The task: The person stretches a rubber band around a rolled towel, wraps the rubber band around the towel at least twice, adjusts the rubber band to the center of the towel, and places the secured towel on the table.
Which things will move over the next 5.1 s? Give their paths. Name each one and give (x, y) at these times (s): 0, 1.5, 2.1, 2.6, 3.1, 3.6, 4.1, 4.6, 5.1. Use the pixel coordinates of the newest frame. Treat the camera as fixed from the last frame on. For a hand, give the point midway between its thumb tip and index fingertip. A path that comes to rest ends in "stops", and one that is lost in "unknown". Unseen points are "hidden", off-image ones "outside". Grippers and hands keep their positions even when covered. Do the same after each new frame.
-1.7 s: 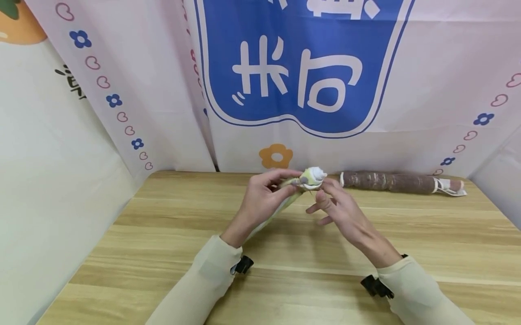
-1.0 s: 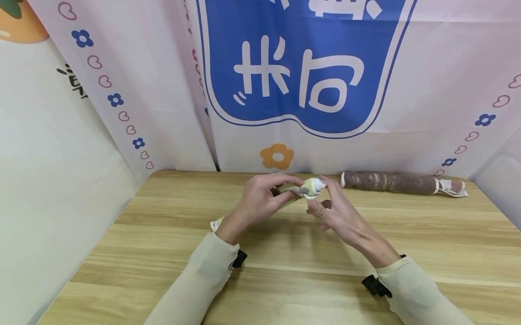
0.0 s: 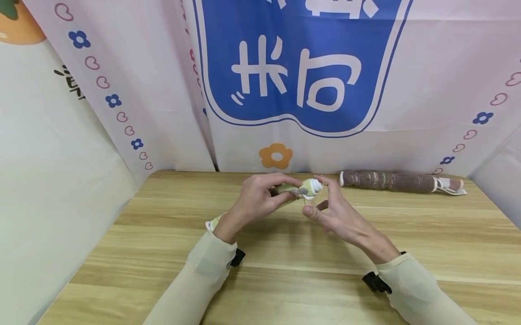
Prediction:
rolled yellow patterned towel: (279, 192) (243, 215) (237, 219) (296, 206) (280, 221) (276, 220) (276, 221) (283, 223) (282, 220)
thin yellow rubber band: (305, 200) (313, 213) (310, 220) (310, 214) (307, 210) (299, 199) (302, 189) (310, 185) (305, 182)
left hand: (292, 190) (299, 206) (297, 208) (296, 203) (297, 194) (289, 181) (288, 177) (297, 181) (294, 182)
right hand: (302, 188) (299, 206) (299, 208) (302, 205) (299, 204) (288, 206) (297, 198) (307, 187) (300, 186)

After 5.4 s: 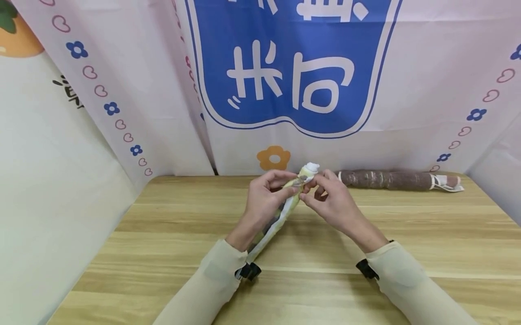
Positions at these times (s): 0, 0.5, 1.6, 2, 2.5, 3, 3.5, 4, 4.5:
rolled yellow patterned towel: (279, 221) (280, 220) (311, 235) (307, 237) (307, 237) (311, 234) (309, 238) (308, 228) (312, 234)
thin yellow rubber band: (304, 187) (301, 184) (302, 189) (299, 193) (294, 196) (291, 197) (289, 197) (291, 191) (294, 193)
left hand: (289, 182) (288, 180) (286, 182) (285, 181) (278, 183) (276, 182) (274, 180) (276, 181) (279, 184)
right hand: (297, 194) (296, 186) (296, 192) (289, 198) (287, 202) (288, 202) (282, 206) (287, 201) (287, 202)

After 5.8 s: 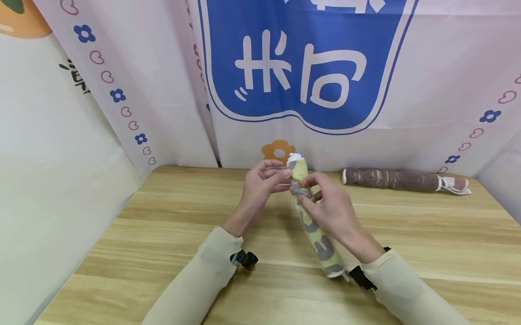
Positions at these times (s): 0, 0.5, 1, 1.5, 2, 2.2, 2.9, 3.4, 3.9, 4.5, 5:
rolled yellow patterned towel: (309, 221) (306, 223) (307, 221) (308, 226) (305, 220) (306, 220) (305, 219) (301, 220) (303, 211) (291, 213) (293, 212)
left hand: (280, 168) (283, 173) (281, 172) (282, 170) (283, 170) (285, 169) (285, 168) (286, 166) (288, 161) (291, 168) (292, 167)

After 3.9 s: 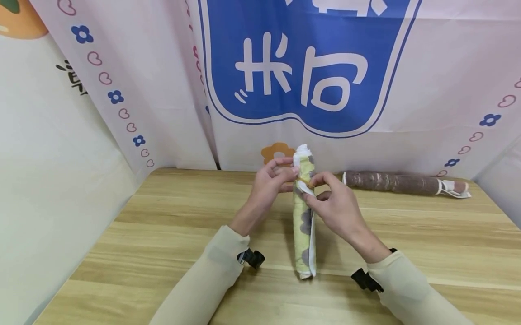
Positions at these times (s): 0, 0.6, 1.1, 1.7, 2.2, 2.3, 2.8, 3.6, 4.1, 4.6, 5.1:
rolled yellow patterned towel: (304, 215) (292, 217) (294, 216) (305, 220) (306, 221) (310, 223) (311, 224) (313, 222) (306, 222) (302, 219) (302, 221)
thin yellow rubber band: (307, 184) (303, 186) (299, 190) (308, 188) (303, 189) (302, 190) (303, 190) (303, 190) (303, 190) (301, 190) (299, 193)
left hand: (288, 164) (292, 171) (293, 170) (296, 169) (289, 172) stops

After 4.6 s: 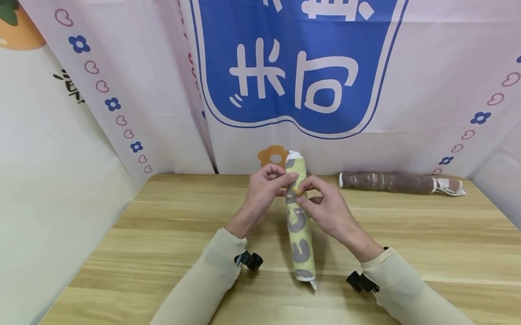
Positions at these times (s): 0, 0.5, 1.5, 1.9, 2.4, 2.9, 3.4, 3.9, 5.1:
rolled yellow patterned towel: (298, 219) (298, 222) (299, 217) (295, 221) (292, 215) (292, 208) (292, 201) (293, 202) (292, 197)
thin yellow rubber band: (296, 191) (295, 194) (294, 193) (293, 194) (288, 189) (291, 181) (292, 176) (294, 178) (292, 174)
left hand: (284, 175) (283, 176) (283, 177) (282, 178) (280, 175) (281, 168) (279, 163) stops
right hand: (290, 196) (287, 199) (287, 198) (284, 201) (282, 195) (283, 186) (285, 180) stops

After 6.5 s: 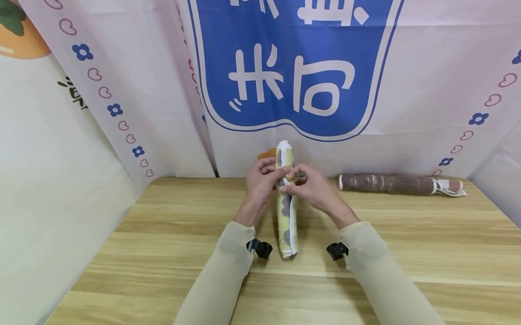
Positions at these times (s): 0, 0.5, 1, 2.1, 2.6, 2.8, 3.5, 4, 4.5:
rolled yellow patterned towel: (286, 201) (289, 204) (289, 200) (294, 200) (293, 200) (293, 200) (286, 194) (287, 197) (288, 190)

